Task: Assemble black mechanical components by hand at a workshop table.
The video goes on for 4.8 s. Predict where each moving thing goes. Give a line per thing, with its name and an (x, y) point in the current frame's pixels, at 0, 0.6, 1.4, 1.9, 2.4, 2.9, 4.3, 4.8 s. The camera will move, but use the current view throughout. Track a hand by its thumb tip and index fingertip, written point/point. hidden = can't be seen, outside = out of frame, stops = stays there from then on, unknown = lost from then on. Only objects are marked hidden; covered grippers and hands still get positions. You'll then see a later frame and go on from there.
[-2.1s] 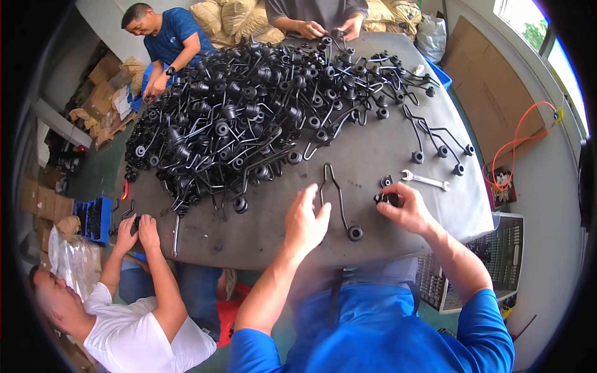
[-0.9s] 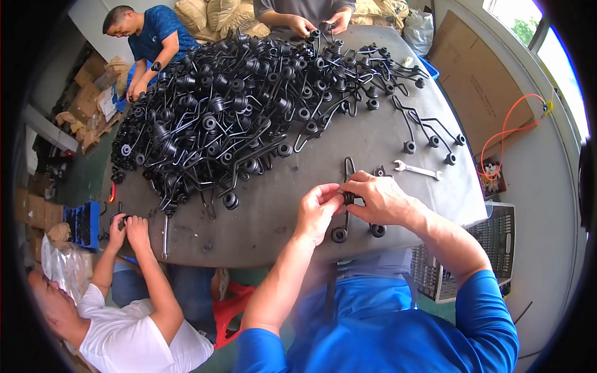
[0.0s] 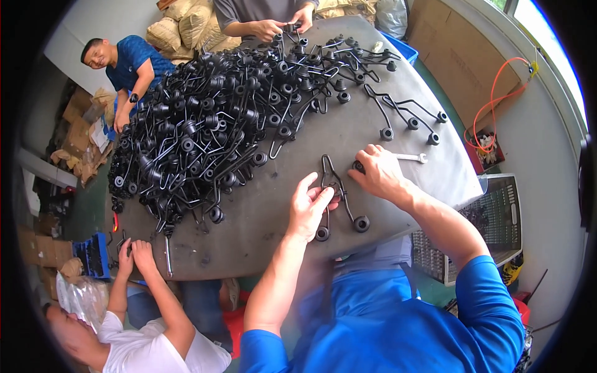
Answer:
small black clamp plate: (361, 168) (361, 168) (361, 168) (371, 173) (364, 183) (337, 195) (339, 195) (342, 197)
small black nut: hidden (367, 154) (367, 154) (367, 154) (367, 154) (367, 154) (341, 190) hidden
left hand: (328, 190)/(317, 175) (321, 188)/(317, 172) (336, 191)/(322, 177) (334, 189)/(322, 174) (314, 173)/(327, 173) (311, 171)/(329, 175) (330, 188)/(330, 174) (337, 189)/(334, 174)
right hand: (356, 173)/(363, 162) (352, 182)/(350, 178) (347, 209)/(345, 193) (372, 174)/(374, 164) (364, 187)/(362, 178) (346, 202)/(345, 193) (349, 196)/(344, 187) (349, 191)/(354, 192)

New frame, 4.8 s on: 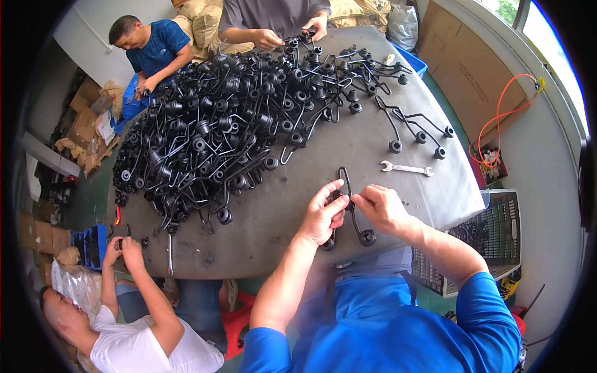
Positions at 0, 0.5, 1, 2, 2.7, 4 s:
black V-shaped wire arm with bushings: (348, 209) (348, 208) (346, 200) (329, 200) (330, 199) (369, 208)
silver open-end wrench: (407, 169) (407, 169) (407, 169) (401, 175) (342, 185) hidden
black mounting bracket: (336, 199) (339, 205) (341, 203) (323, 191) (322, 192) (350, 240)
small black clamp plate: (350, 205) (348, 204) (343, 199) (334, 189) hidden (375, 242)
left hand: (345, 197)/(342, 182) (338, 189)/(344, 184) (340, 187)/(342, 182) (311, 179)/(319, 176) (300, 174)/(324, 176) (371, 256)/(367, 225)
right hand: (357, 200)/(362, 200) (354, 205)/(359, 211) (354, 198)/(361, 205) (419, 185)/(418, 183) (360, 199)/(360, 191) (372, 217)/(368, 229)

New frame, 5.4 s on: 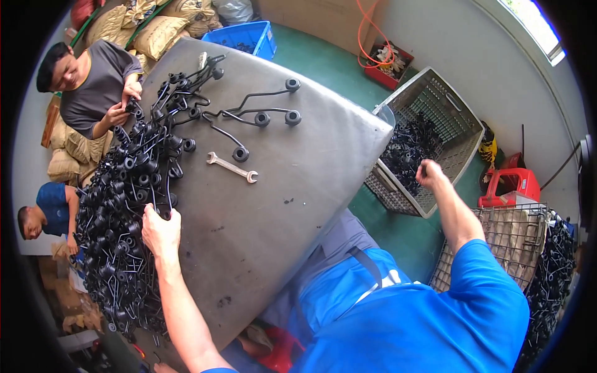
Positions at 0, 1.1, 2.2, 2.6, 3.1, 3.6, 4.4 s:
black mounting bracket: hidden hidden hidden hidden (207, 291) (251, 207) (242, 210)
left hand: (170, 211)/(148, 203) (205, 252)/(208, 229) (177, 328)/(169, 328) (175, 325)/(167, 325) (219, 294)/(200, 292) (245, 204)/(232, 197) (233, 207)/(225, 203)
right hand: (421, 159)/(423, 162) (407, 78)/(403, 70) (267, 239)/(255, 232) (268, 249)/(253, 235) (251, 258)/(240, 244) (252, 195)/(260, 201) (246, 199)/(249, 202)

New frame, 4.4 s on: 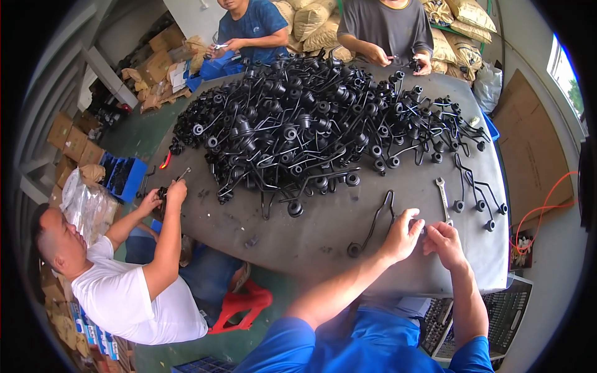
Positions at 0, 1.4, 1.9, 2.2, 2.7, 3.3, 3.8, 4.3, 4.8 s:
black V-shaped wire arm with bushings: (382, 223) (382, 223) (382, 223) (382, 223) (398, 230) (410, 244) (406, 243) stops
black mounting bracket: (420, 228) (422, 226) (421, 224) (430, 243) (422, 217) (418, 235) (403, 239) (408, 229) (404, 231)
left hand: (421, 221)/(416, 212) (423, 225)/(417, 211) (426, 229)/(419, 208) (426, 232)/(423, 205) (390, 234)/(389, 216) (406, 237)/(411, 223) (399, 226)/(398, 232) (402, 231)/(400, 217) (399, 229)/(399, 214)
right hand: (431, 228)/(427, 231) (441, 219)/(436, 213) (428, 241)/(430, 217) (423, 256)/(426, 237) (416, 228)/(422, 211) (407, 246)/(412, 227) (406, 250)/(406, 232) (433, 226)/(436, 207) (431, 212)/(432, 210)

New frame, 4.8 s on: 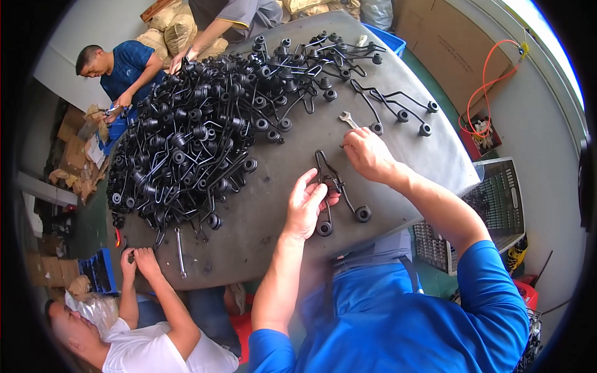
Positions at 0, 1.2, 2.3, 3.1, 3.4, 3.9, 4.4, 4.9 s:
small black clamp plate: (352, 152) (352, 152) (352, 152) (336, 184) stops
small black nut: hidden (350, 138) (350, 138) (350, 138) (350, 138) (345, 152) (339, 167) (333, 183)
left hand: (321, 186)/(317, 170) (333, 184)/(318, 173) (325, 176)/(321, 168) (321, 169)/(323, 167) (314, 169)/(322, 169) (309, 172)/(320, 170) (311, 172)/(322, 169) (314, 171)/(321, 169)
right hand: (348, 150)/(348, 148) (346, 187)/(343, 183) (340, 197)/(334, 178) (345, 191)/(343, 182) (346, 192)/(341, 184) (351, 150)/(348, 143) (352, 151)/(356, 149) (342, 187)/(337, 181)

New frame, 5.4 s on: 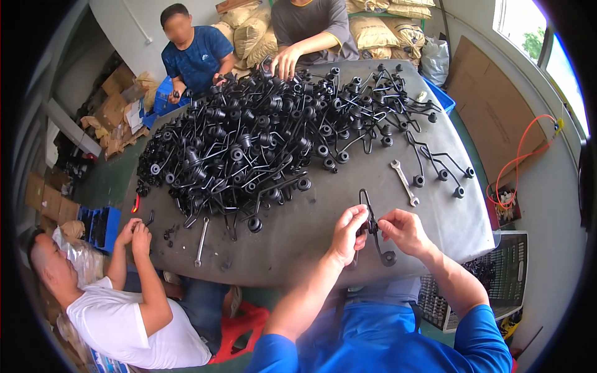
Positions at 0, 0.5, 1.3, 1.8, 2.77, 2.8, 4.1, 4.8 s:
black V-shaped wire arm with bushings: (370, 228) (372, 224) (374, 221) (350, 215) (409, 242) (407, 242) hidden hidden
silver open-end wrench: (405, 183) (405, 183) (405, 183) (400, 193) (407, 269) (404, 269) (403, 187) (403, 187)
black mounting bracket: (363, 228) (367, 228) (369, 224) (348, 210) (394, 270) (392, 270) hidden hidden
small black clamp plate: (372, 227) (375, 227) (376, 226) (356, 208) hidden hidden hidden hidden
left hand: (362, 211)/(366, 209) (367, 210)/(368, 206) (365, 207)/(371, 205) (338, 201)/(339, 193) (405, 281)/(415, 257) (402, 281)/(411, 257) (295, 155)/(278, 144) (306, 163)/(292, 150)
right hand: (380, 224)/(380, 224) (384, 226)/(385, 231) (384, 221)/(384, 238) (413, 204)/(415, 198) (399, 212)/(398, 224) (393, 220)/(393, 232) (479, 291)/(479, 292) (498, 261)/(498, 258)

